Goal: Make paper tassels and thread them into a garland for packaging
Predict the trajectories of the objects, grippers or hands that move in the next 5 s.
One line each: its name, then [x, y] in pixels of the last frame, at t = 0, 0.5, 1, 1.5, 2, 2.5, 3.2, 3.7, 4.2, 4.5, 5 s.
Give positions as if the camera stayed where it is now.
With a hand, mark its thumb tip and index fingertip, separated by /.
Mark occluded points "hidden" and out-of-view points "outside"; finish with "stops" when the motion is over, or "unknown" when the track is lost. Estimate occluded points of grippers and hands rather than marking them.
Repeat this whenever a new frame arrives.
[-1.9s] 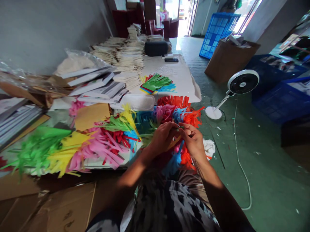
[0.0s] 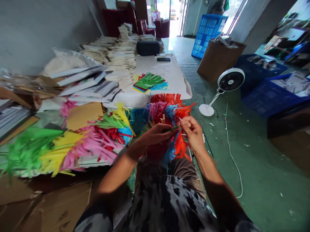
multicolor tassel garland on string: [173, 148] [174, 148] [168, 153] [169, 151] [167, 152] [167, 152] [168, 150] [176, 145] stops
green paper tassel: [171, 131] [172, 130] [156, 140] [156, 140] [153, 139] [150, 137] [153, 137] hidden hidden hidden hidden
orange-red paper tassel: [183, 112] [183, 112] [183, 112] [183, 112] [184, 113] [175, 114] [167, 105] [163, 113] [171, 114] [170, 124] [170, 126]
blue paper tassel: [170, 113] [170, 113] [170, 113] [170, 113] [167, 110] [163, 107] [162, 119] hidden hidden hidden hidden
left hand: [178, 133]/[172, 138] [179, 135]/[172, 135] [179, 122]/[180, 126] [184, 117]/[187, 120] [180, 122]/[179, 124] [171, 92]/[167, 90] [171, 85]/[172, 83] [185, 114]/[184, 116] [178, 122]/[177, 121] [181, 123]/[178, 122] [181, 124]/[177, 122]
right hand: [181, 122]/[182, 124] [183, 121]/[184, 123] [182, 135]/[180, 138] [178, 134]/[176, 137] [178, 135]/[176, 138] [178, 131]/[177, 134] [182, 125]/[180, 130] [185, 117]/[184, 117] [186, 117]/[184, 119] [183, 118]/[181, 121] [182, 119]/[181, 123]

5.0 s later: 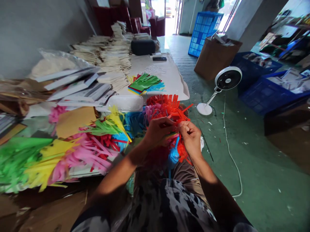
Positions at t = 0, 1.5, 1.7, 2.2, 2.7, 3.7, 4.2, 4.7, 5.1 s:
orange-red paper tassel: [167, 130] [162, 144] [162, 144] [159, 150] stops
left hand: [179, 129]/[174, 127] [172, 127]/[173, 128] [173, 128]/[173, 129] [171, 126]/[171, 129] [172, 126]/[172, 129] [173, 129]/[174, 129] [170, 129]/[173, 128] [169, 123]/[170, 124] [170, 122]/[170, 121]

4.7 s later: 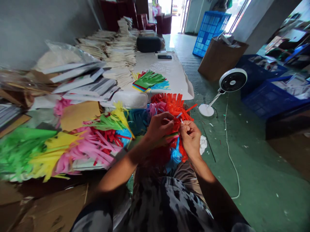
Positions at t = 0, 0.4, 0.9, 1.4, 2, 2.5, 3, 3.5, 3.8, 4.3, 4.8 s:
orange-red paper tassel: [161, 150] [161, 149] [161, 151] [161, 152] [161, 152] [164, 136] [159, 151] [158, 149] stops
blue paper tassel: hidden hidden hidden hidden hidden [165, 122] [168, 123] [169, 112] [173, 114] [176, 114] [170, 111]
left hand: [175, 122]/[175, 122] [175, 121]/[175, 119] [176, 124]/[178, 124] [177, 122]/[177, 124] [179, 123]/[179, 123] [174, 140]/[171, 143] [166, 133]/[168, 134] [170, 107]/[174, 102] [171, 107]/[176, 103] [184, 122]/[182, 124] [179, 102]/[183, 96]
right hand: [181, 123]/[181, 127] [180, 123]/[178, 128] [179, 124]/[183, 123] [180, 126]/[180, 126] [181, 125]/[181, 131] [190, 124]/[188, 128] [190, 124]/[188, 129] [189, 125]/[186, 129] [190, 125]/[187, 130] [191, 125]/[188, 130] [192, 124]/[189, 129]

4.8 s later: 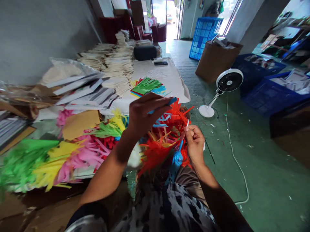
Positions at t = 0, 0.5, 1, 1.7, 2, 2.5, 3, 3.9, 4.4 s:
blue paper tassel: [162, 116] [169, 140] [169, 141] [163, 137] [162, 136] [166, 138] [167, 137] [166, 139] [167, 139]
left hand: [170, 107]/[173, 102] [176, 131]/[177, 130] [176, 132]/[176, 130] [174, 136]/[175, 134] [172, 136]/[173, 134] [170, 133]/[170, 132] [171, 126]/[170, 126] [172, 134]/[173, 133] [173, 138]/[173, 137]
right hand: [186, 127]/[185, 132] [181, 128]/[180, 128] [178, 129]/[177, 131] [176, 133]/[175, 133] [173, 132]/[173, 134] [175, 130]/[174, 134] [172, 130]/[174, 137] [174, 130]/[174, 130] [178, 129]/[177, 131]

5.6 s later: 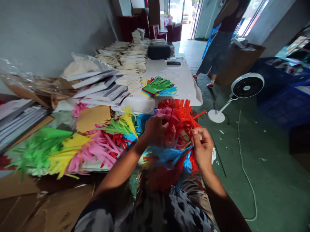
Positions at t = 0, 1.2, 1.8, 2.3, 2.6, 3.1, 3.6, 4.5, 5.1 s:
multicolor tassel garland on string: [175, 165] [175, 172] stops
blue paper tassel: [165, 156] [167, 168] [164, 172] stops
red paper tassel: [170, 130] [178, 143] [173, 148] [173, 149] [173, 149] [173, 149] [173, 148] [175, 146] [172, 148]
left hand: [169, 123]/[169, 123] [185, 136]/[186, 131] [188, 141]/[185, 136] [186, 140]/[184, 135] [187, 141]/[184, 136] [186, 141]/[184, 135] [185, 139]/[184, 135] [188, 136]/[184, 135] [185, 133]/[180, 133]
right hand: [194, 131]/[193, 134] [191, 132]/[190, 135] [189, 134]/[185, 135] [188, 135]/[184, 136] [188, 134]/[185, 136] [188, 135]/[184, 137] [188, 136]/[184, 136] [188, 132]/[188, 138] [188, 136]/[189, 126]

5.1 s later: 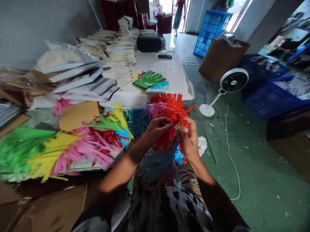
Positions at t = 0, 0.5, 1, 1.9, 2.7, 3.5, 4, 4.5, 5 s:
multicolor tassel garland on string: [167, 162] [167, 164] [167, 164] [169, 162] [173, 156] stops
pink paper tassel: [155, 110] [155, 110] [155, 110] [155, 110] [155, 110] [151, 124] [167, 132] [171, 129] [171, 130]
left hand: [177, 125]/[172, 126] [179, 128]/[173, 127] [178, 124]/[173, 127] [177, 122]/[177, 125] [180, 147]/[177, 140] [161, 108]/[161, 108] [179, 123]/[178, 122] stops
right hand: [180, 128]/[181, 119] [177, 128]/[180, 118] [178, 128]/[179, 118] [178, 127]/[176, 131] [185, 120]/[186, 123] [184, 119]/[184, 121] [183, 120]/[182, 121] [180, 121]/[180, 125] [181, 121]/[180, 125]

